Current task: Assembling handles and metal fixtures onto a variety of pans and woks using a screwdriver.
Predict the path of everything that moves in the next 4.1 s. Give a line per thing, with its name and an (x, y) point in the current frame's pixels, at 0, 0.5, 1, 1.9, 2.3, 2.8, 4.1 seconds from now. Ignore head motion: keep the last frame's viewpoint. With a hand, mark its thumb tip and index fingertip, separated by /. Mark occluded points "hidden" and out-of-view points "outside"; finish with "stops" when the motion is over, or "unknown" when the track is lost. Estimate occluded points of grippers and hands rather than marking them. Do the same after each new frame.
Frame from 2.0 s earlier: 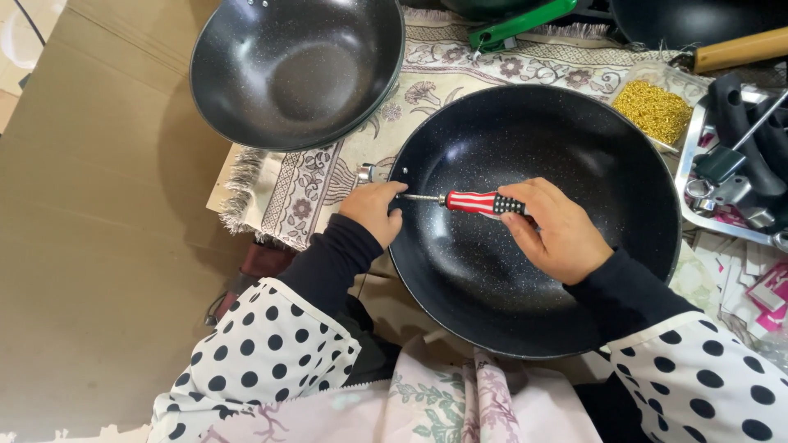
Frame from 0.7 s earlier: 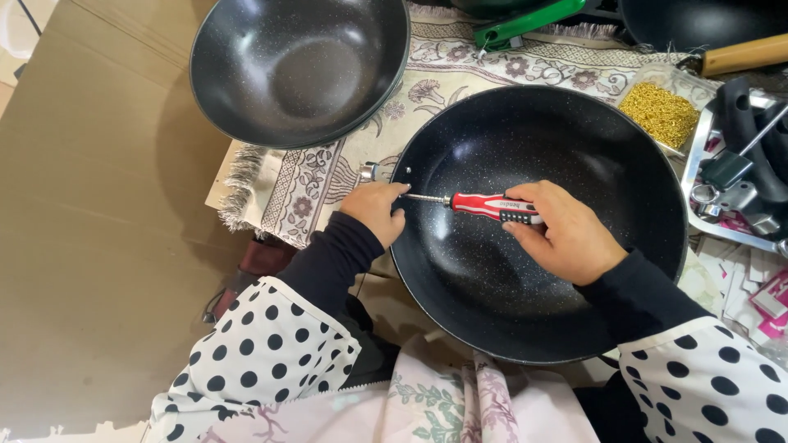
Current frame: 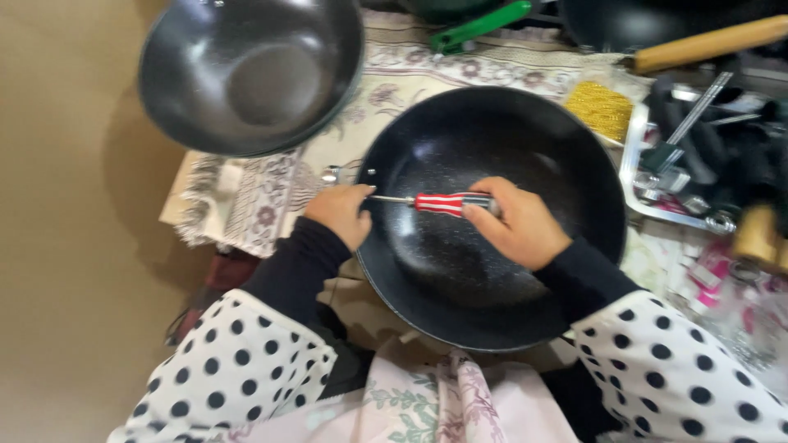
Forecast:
black speckled wok: (490, 218) (481, 219) (474, 218) (471, 218) (478, 220) (486, 218) (427, 222)
flag-patterned screwdriver: (441, 203) (491, 206) (756, 154) (704, 149) (700, 171) stops
left hand: (366, 212)/(371, 188) (389, 210)/(378, 181) (505, 290)/(520, 251) (531, 332)/(565, 291) (524, 314)/(541, 281) (404, 173)/(399, 140) (338, 206)/(332, 188)
right hand: (469, 211)/(473, 190) (524, 218)/(523, 188) (783, 186)/outside (661, 199)/(691, 174) (629, 207)/(643, 176) (595, 231)/(615, 183) (512, 272)/(531, 254)

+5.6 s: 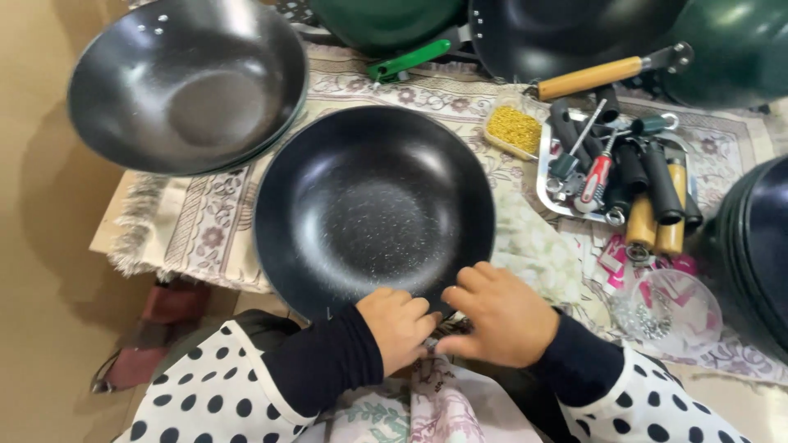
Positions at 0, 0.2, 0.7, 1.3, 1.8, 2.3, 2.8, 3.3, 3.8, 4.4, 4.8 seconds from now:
black tubular pan handle: (662, 183) (662, 183) (662, 183) (662, 183) (657, 163) (671, 181) (625, 189) (479, 236) (484, 232) (581, 227) (594, 243)
left hand: (424, 352)/(434, 318) (418, 347)/(435, 309) (431, 359)/(464, 296) (446, 338)/(472, 276) (451, 325)/(477, 273) (457, 307)/(481, 271) (510, 254)/(523, 207) (465, 220)/(470, 183) (471, 231)/(466, 200) (468, 245)/(478, 221) (500, 271)/(518, 237)
right hand: (433, 352)/(452, 305) (467, 318)/(466, 300) (485, 291)/(476, 272) (489, 265)/(482, 229) (639, 202)/(657, 184) (673, 204)/(682, 180) (633, 231)/(645, 209) (494, 272)/(500, 236) (490, 263)/(495, 227) (587, 248)/(604, 213) (613, 268)/(619, 238)

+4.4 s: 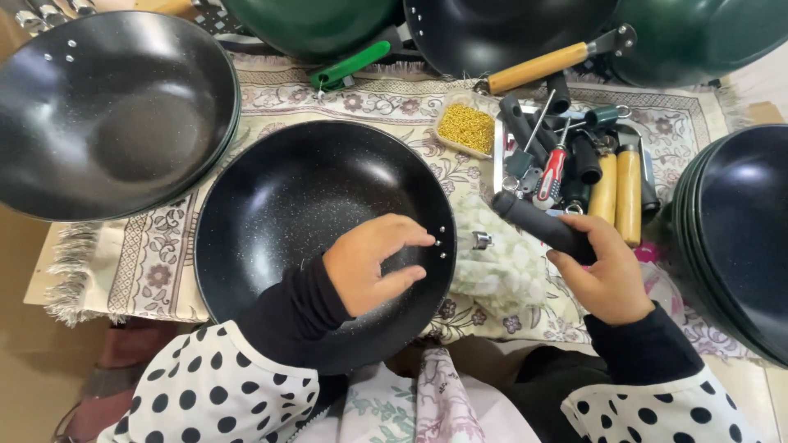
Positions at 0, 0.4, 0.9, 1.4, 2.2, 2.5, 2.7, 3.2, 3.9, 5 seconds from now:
black speckled wok: (325, 244) (324, 240) (315, 232) (311, 240) (314, 240) (313, 240) (313, 239) (313, 238) (311, 240) (299, 243)
black tubular pan handle: (543, 228) (563, 243) (565, 258) (562, 251) (547, 253) (542, 254) (544, 255) (543, 259) (535, 257) (505, 279)
left hand: (424, 266)/(432, 241) (464, 284)/(480, 246) (472, 250)/(473, 223) (479, 258)/(473, 239) (479, 266)/(474, 248) (480, 267)/(473, 250) (480, 267)/(472, 250) (479, 268)/(473, 250) (479, 266)/(472, 250) (492, 298)/(497, 249)
right hand: (551, 250)/(564, 213) (579, 266)/(582, 235) (572, 279)/(575, 245) (558, 265)/(574, 235) (557, 265)/(559, 234) (555, 269)/(555, 236) (556, 272)/(555, 239) (556, 277)/(550, 242) (553, 270)/(548, 239) (525, 295)/(515, 263)

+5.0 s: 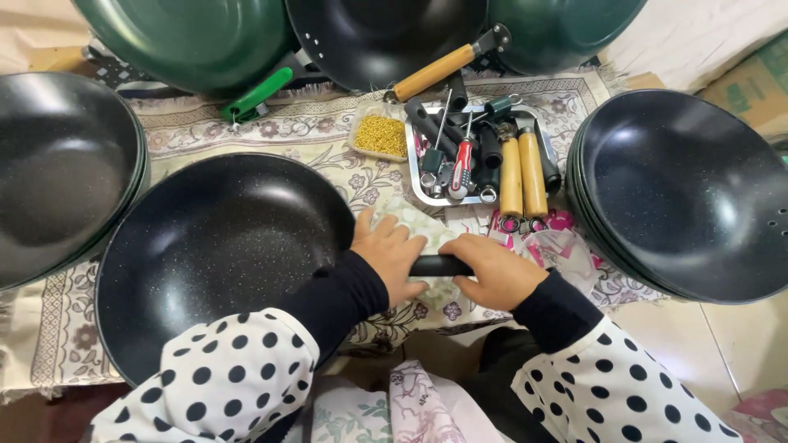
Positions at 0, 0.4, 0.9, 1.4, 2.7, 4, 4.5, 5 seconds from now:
black tubular pan handle: (428, 266) (445, 277) (450, 280) (448, 280) (445, 280) (443, 274) stops
dark green end cap with long eye bolt: (432, 161) (432, 161) (432, 161) (437, 155) (495, 155) (584, 306) (519, 278) (500, 275)
left hand: (426, 287)/(421, 240) (435, 292)/(431, 265) (439, 294)/(432, 267) (438, 297)/(433, 268) (434, 295)/(432, 266) (432, 289)/(421, 271) (429, 289)/(427, 261) (428, 288)/(426, 259)
right hand: (455, 279)/(440, 250) (450, 288)/(446, 258) (493, 195)/(491, 182) (434, 160)/(445, 137) (485, 143)/(504, 130) (579, 316)/(557, 299) (515, 297)/(497, 260) (495, 293)/(481, 256)

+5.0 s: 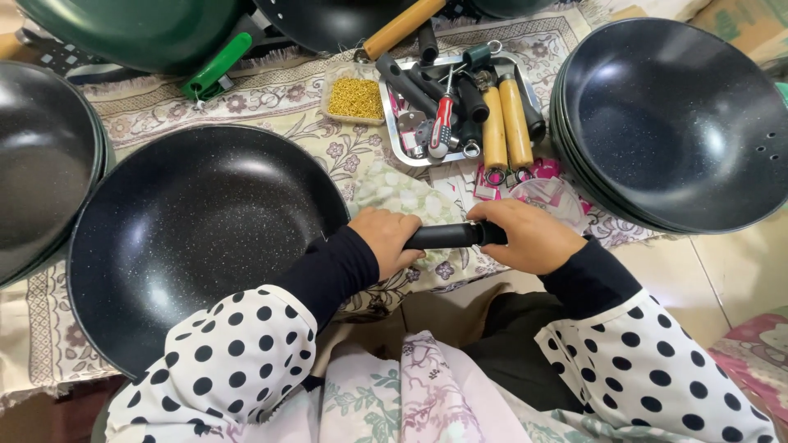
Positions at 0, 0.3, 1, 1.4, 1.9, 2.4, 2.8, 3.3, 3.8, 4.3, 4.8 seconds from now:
left hand: (421, 253)/(416, 224) (422, 252)/(416, 227) (422, 251)/(415, 224) (447, 259)/(455, 219) (469, 247)/(465, 222) (475, 248)/(470, 218) (475, 248)/(471, 220) (475, 248)/(471, 220) (472, 248)/(467, 219) (477, 241)/(463, 218) (480, 239)/(467, 218)
right hand: (488, 251)/(471, 216) (486, 251)/(467, 217) (478, 248)/(458, 208) (476, 246)/(459, 194) (479, 241)/(473, 197) (524, 237)/(522, 216) (517, 222)/(512, 218) (527, 249)/(521, 218) (505, 223)/(501, 225) (503, 228)/(496, 210) (513, 229)/(510, 220)

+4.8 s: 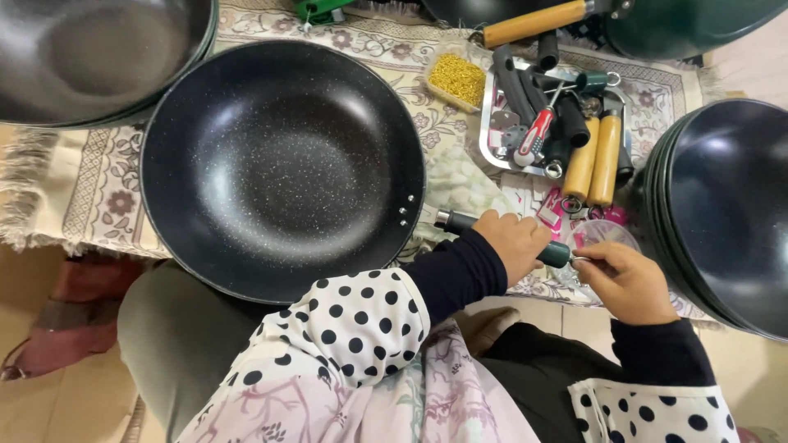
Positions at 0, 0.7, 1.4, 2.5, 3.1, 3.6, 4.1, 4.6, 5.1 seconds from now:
black speckled wok: (282, 172) (274, 175) (274, 173) (275, 174) (277, 179) (303, 180) (306, 180) (312, 179) (301, 179)
dark green end cap with long eye bolt: (555, 253) (552, 252) (553, 253) (552, 253) (546, 254) (545, 254) (545, 254) (537, 254) (549, 254)
right hand: (578, 264)/(576, 254) (570, 267)/(572, 251) (570, 268)/(579, 242) (570, 270)/(577, 259) (571, 255)/(565, 253) (566, 268)/(572, 255) (564, 261)/(563, 256) (559, 257)/(554, 260) (568, 274)/(577, 252)

